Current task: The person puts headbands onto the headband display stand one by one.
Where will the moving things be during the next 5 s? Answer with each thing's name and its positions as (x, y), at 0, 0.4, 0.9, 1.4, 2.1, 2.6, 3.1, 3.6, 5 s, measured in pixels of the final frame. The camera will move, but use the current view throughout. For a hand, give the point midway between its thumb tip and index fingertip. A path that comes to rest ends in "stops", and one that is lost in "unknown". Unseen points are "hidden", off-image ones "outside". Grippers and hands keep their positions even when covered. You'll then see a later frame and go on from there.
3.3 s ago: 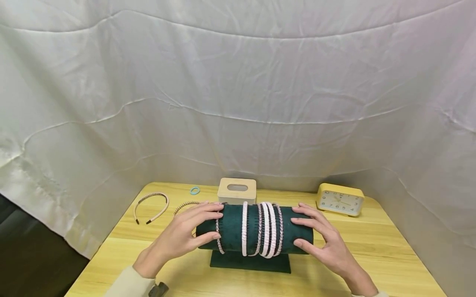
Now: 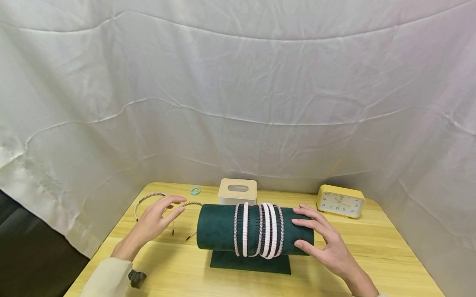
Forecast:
thin mauve braided headband: (187, 203) (187, 203) (187, 203) (187, 203) (186, 203) (184, 207) (181, 210) (182, 209) (181, 205)
left hand: (186, 204) (179, 202) (175, 203) (180, 206) (182, 207) (177, 212) (173, 216) (174, 214) (171, 212)

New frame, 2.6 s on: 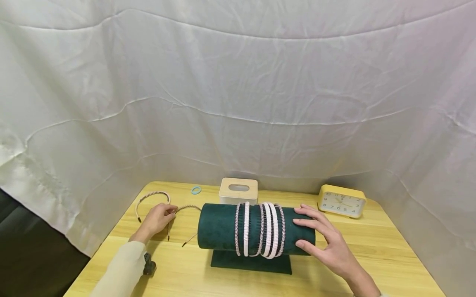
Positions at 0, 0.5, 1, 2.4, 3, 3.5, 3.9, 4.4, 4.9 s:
thin mauve braided headband: (184, 206) (182, 209) (182, 208) (181, 204) (179, 200) (181, 194) (184, 191) (189, 194) (196, 200)
left hand: (178, 212) (173, 215) (175, 213) (171, 212) (171, 209) (172, 207) (176, 207) (183, 211) (192, 214)

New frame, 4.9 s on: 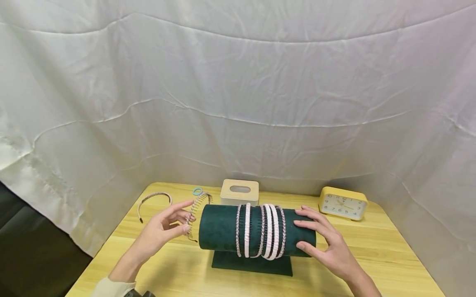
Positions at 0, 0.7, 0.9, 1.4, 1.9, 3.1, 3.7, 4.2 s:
thin mauve braided headband: (197, 200) (198, 219) (199, 222) (200, 224) (201, 226) (214, 228) (225, 229) (229, 229)
left hand: (193, 215) (199, 223) (202, 225) (203, 224) (203, 223) (218, 228) (229, 228) (234, 229)

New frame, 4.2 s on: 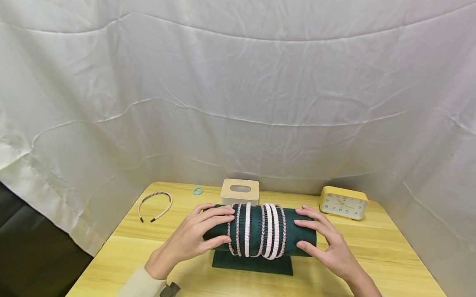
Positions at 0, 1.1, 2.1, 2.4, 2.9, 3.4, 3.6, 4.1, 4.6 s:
pale pink toothed headband: (156, 193) (156, 193) (156, 193) (156, 193) (156, 193) (155, 193) (157, 194) (162, 202) (167, 205)
left hand: (234, 229) (200, 208) (146, 195) (142, 200) (144, 208) (145, 211) (145, 214) (151, 222) (154, 221)

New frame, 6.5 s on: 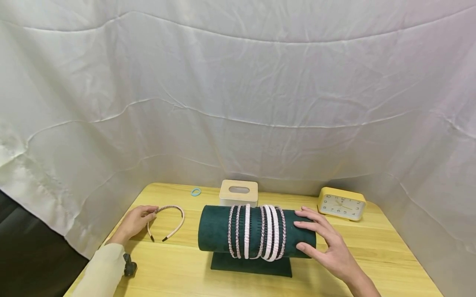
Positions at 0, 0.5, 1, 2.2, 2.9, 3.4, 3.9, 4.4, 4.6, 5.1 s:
pale pink toothed headband: (167, 206) (165, 206) (166, 205) (165, 199) (165, 194) (165, 194) (169, 198) (181, 204) (186, 211) (195, 222)
left hand: (158, 211) (155, 211) (155, 210) (156, 206) (161, 201) (164, 203) (170, 207) (182, 216) (188, 221) (199, 228)

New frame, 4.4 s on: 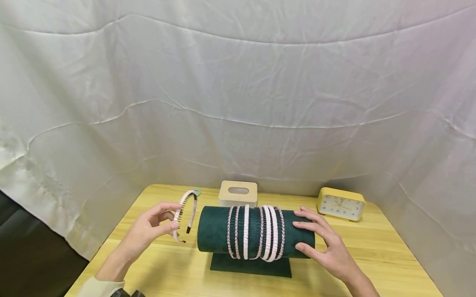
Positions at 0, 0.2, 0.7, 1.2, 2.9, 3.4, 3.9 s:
pale pink toothed headband: (181, 205) (185, 212) (195, 223) (196, 227) (207, 229) (211, 230) (217, 230)
left hand: (181, 217) (187, 221) (198, 229) (201, 226) (209, 226) (213, 230) (218, 231)

